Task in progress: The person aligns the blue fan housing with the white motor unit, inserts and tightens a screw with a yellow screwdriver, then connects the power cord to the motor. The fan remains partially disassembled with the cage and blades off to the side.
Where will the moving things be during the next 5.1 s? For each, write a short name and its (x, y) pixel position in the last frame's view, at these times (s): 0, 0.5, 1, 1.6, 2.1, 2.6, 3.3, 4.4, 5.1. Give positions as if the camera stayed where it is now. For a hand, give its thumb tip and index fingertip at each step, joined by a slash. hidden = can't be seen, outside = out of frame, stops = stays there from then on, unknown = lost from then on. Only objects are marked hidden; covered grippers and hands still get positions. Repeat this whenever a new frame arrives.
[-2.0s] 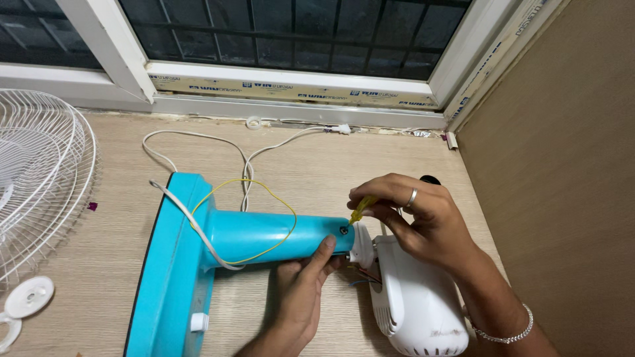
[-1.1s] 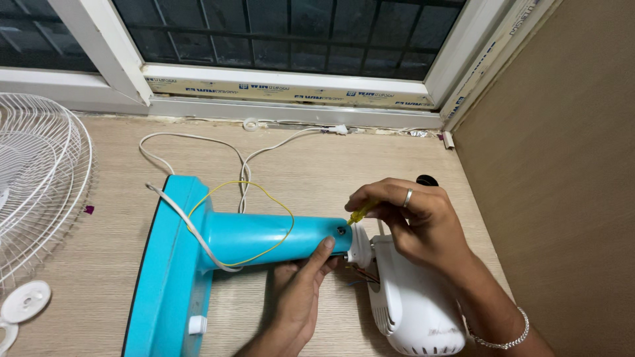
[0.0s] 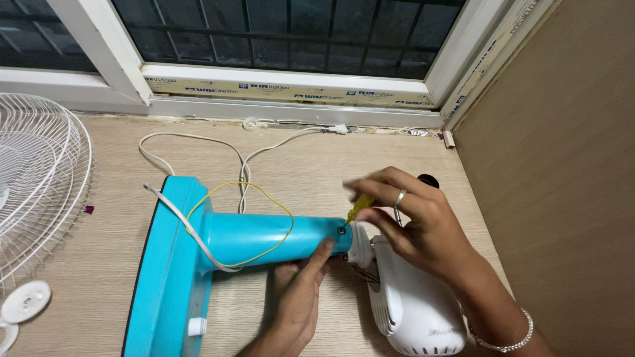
left hand: (328, 243)/(327, 236) (328, 244)/(327, 238) (329, 244)/(327, 238) (327, 242)/(328, 236) (327, 245)/(328, 249) (328, 243)/(329, 246) (328, 244)/(333, 242) (325, 243)/(331, 237) (327, 243)/(331, 235)
right hand: (358, 218)/(347, 191) (359, 216)/(345, 187) (359, 217)/(345, 188) (352, 216)/(345, 186) (358, 219)/(352, 196) (357, 219)/(349, 196) (373, 209)/(352, 192) (355, 221)/(348, 194) (357, 216)/(348, 193)

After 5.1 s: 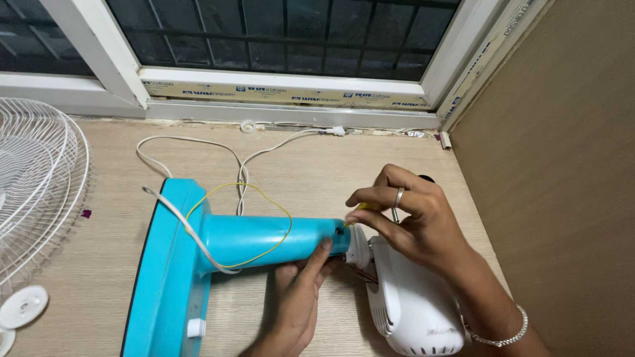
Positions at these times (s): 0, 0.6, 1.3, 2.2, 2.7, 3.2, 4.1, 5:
right hand: (355, 217)/(346, 194) (352, 213)/(340, 189) (356, 212)/(346, 183) (358, 206)/(346, 176) (356, 207)/(350, 176) (351, 214)/(336, 185) (357, 213)/(342, 189) (358, 208)/(346, 181)

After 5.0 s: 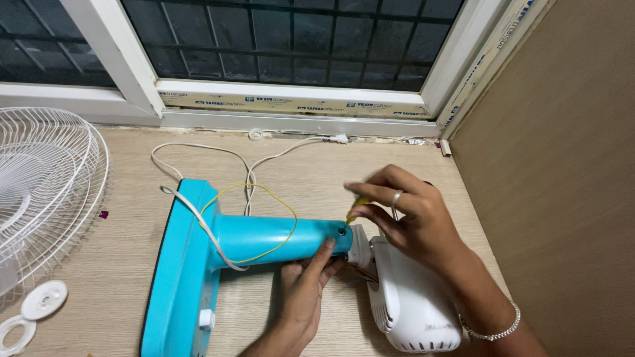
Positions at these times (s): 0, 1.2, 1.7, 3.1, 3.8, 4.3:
right hand: (358, 211)/(347, 186) (353, 219)/(346, 198) (352, 217)/(347, 200) stops

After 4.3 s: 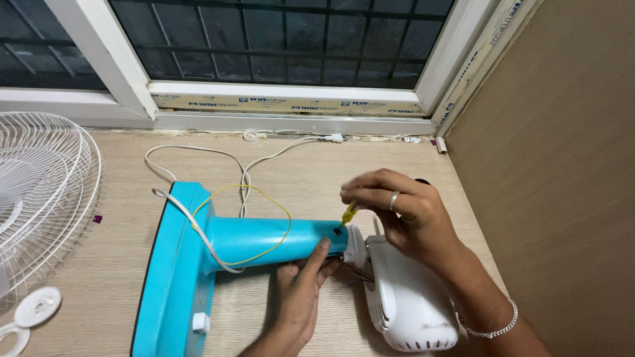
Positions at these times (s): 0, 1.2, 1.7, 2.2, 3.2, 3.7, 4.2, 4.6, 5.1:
right hand: (360, 206)/(346, 195) (360, 209)/(343, 189) (352, 214)/(341, 197) (355, 204)/(349, 186) (357, 203)/(348, 194) (353, 203)/(342, 179) (351, 205)/(342, 180) (352, 209)/(336, 195) (357, 197)/(344, 184)

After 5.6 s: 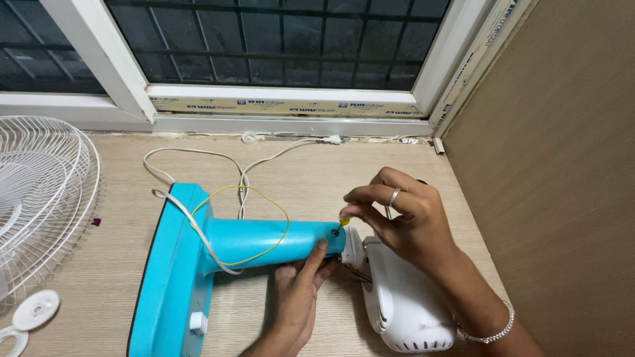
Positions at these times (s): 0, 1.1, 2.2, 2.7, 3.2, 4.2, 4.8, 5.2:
right hand: (348, 208)/(344, 195) (353, 201)/(346, 183) (354, 210)/(339, 193) (347, 210)/(341, 195) (355, 207)/(342, 187) (357, 203)/(347, 196) (352, 204)/(356, 195) (352, 207)/(362, 191)

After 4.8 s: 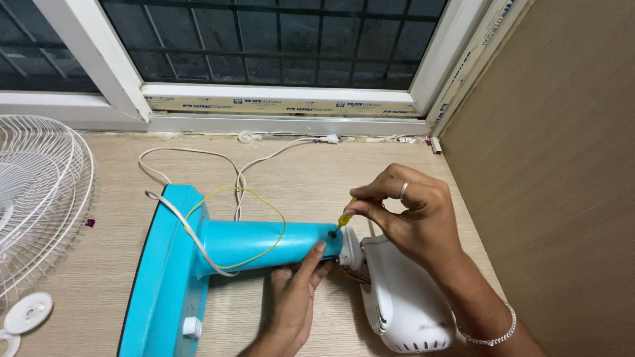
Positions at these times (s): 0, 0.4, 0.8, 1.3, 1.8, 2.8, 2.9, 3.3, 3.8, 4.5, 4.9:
yellow screwdriver: (347, 215) (349, 208) (348, 206) (348, 206) (348, 208) (431, 226) (422, 270) (373, 332) hidden hidden hidden
blue fan stand with base: (210, 255) (210, 255) (210, 255) (210, 255) (210, 255) (210, 255) (210, 255) (210, 255) (210, 255) (203, 249) (209, 237)
white fan motor unit: (405, 295) (405, 295) (405, 295) (405, 295) (405, 295) (405, 295) (405, 295) (405, 295) (405, 295) (404, 272) (405, 278)
left hand: (318, 246)/(323, 242) (318, 246)/(324, 242) (319, 245)/(325, 243) (318, 246)/(323, 241) (318, 246)/(323, 241) (341, 272)/(326, 278) (349, 290)/(328, 284) (282, 298)/(262, 270) (299, 318)/(256, 275) outside/(131, 226) outside/(135, 242)
right hand: (350, 204)/(354, 195) (349, 207)/(360, 191) (349, 209)/(356, 202) (345, 213)/(355, 201) (345, 208)/(354, 191) (404, 208)/(422, 235) (409, 213)/(424, 235) (342, 265)/(326, 246) (378, 315)/(365, 296) (444, 257)/(427, 281) (419, 273)/(420, 279)

